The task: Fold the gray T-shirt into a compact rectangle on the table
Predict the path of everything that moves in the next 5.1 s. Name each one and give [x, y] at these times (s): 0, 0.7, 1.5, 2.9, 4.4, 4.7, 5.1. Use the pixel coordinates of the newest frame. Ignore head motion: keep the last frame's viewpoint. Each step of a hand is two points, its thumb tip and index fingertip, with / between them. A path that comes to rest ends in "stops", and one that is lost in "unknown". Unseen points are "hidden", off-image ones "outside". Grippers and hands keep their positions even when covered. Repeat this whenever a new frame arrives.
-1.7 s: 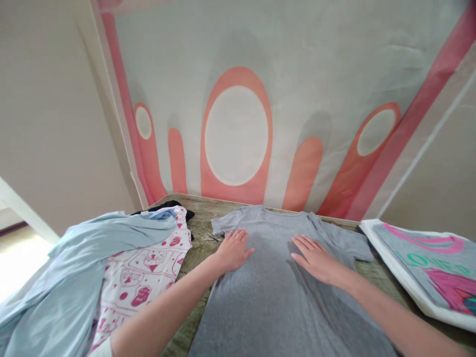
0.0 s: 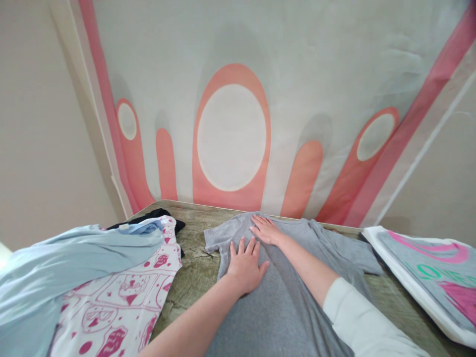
left hand: [268, 262]/[261, 244] [262, 248]/[258, 235] [250, 228]/[248, 220] [316, 262]/[307, 244] [342, 297]/[336, 266] [342, 296]/[338, 268] [338, 293]/[335, 265]
right hand: [252, 228]/[251, 219] [257, 234]/[256, 223] [264, 231]/[261, 221] [328, 240]/[325, 231] outside/[348, 317] stops

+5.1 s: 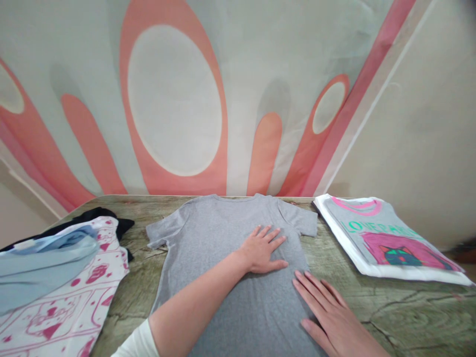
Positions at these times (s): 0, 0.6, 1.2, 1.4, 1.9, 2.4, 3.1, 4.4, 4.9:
left hand: [287, 264]/[287, 239] [269, 239]/[264, 223] [225, 245]/[221, 228] [194, 235]/[190, 220] [168, 232]/[165, 230] [186, 231]/[186, 230] [162, 218]/[161, 222] [160, 219]/[152, 213] [158, 241]/[155, 234]
right hand: [304, 323]/[294, 284] [306, 324]/[295, 285] [311, 339]/[299, 302] [314, 339]/[301, 302] [228, 265]/[222, 254] [199, 247]/[195, 240] [199, 247]/[195, 240] [198, 248]/[194, 240] [192, 257]/[190, 242]

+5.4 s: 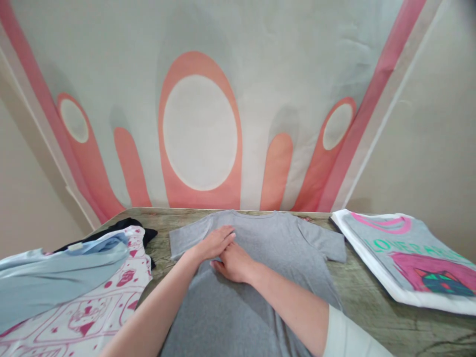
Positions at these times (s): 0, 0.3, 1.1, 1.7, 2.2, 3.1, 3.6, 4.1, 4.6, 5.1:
left hand: [234, 236]/[236, 230] [229, 238]/[232, 229] [232, 241]/[231, 227] [250, 242]/[250, 228] [320, 274]/[315, 251] [322, 278]/[326, 266] [315, 269]/[315, 253] [317, 271]/[315, 253] [267, 234]/[259, 225] [266, 233]/[260, 218]
right hand: [212, 266]/[210, 248] [229, 247]/[226, 242] [297, 228]/[296, 218] [321, 235]/[315, 230] [329, 258]/[316, 255] [334, 259]/[317, 255] [329, 279]/[317, 262] [337, 356]/[325, 301] outside/[323, 318] outside/[325, 312]

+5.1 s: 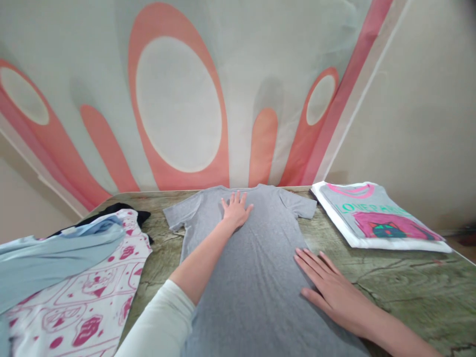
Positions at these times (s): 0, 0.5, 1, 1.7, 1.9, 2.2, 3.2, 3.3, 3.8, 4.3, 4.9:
left hand: [252, 206]/[246, 195] [262, 254]/[259, 233] [243, 280]/[245, 254] unknown
right hand: [306, 293]/[296, 259] [281, 272]/[277, 245] [290, 274]/[286, 246] [299, 295]/[290, 261] unknown

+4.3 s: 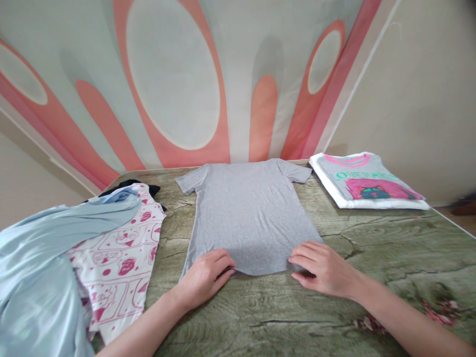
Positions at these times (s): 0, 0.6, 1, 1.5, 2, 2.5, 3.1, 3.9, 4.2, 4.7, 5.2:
left hand: [233, 271]/[236, 272] [226, 264]/[234, 262] [225, 262]/[235, 260] [232, 269]/[237, 269] [231, 270]/[236, 270] [231, 271]/[236, 272] [235, 274]/[237, 273] [233, 272]/[241, 267] [232, 274]/[248, 271] [255, 281]/[261, 271] [269, 267]/[266, 268]
right hand: [297, 270]/[293, 266] [301, 261]/[294, 264] [303, 257]/[293, 256] [300, 261]/[294, 261] [301, 261]/[294, 261] [300, 261]/[293, 261] [299, 262]/[293, 264] [255, 195]/[256, 197] [254, 188]/[255, 189] [254, 192]/[253, 193] [269, 208]/[264, 205]

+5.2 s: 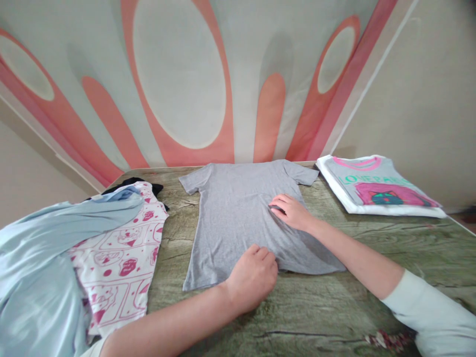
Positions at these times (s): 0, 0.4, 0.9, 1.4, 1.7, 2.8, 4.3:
left hand: [275, 273]/[272, 274] [265, 275]/[262, 277] [267, 269]/[270, 268] [279, 272]/[273, 271] [287, 233]/[286, 226] [299, 237]/[300, 235] [299, 224]/[295, 222]
right hand: [275, 210]/[270, 207] [284, 234]/[280, 232] [317, 266]/[300, 264] [321, 271]/[318, 267] [314, 245]/[311, 242] [315, 235]/[317, 237] [329, 248]/[325, 239]

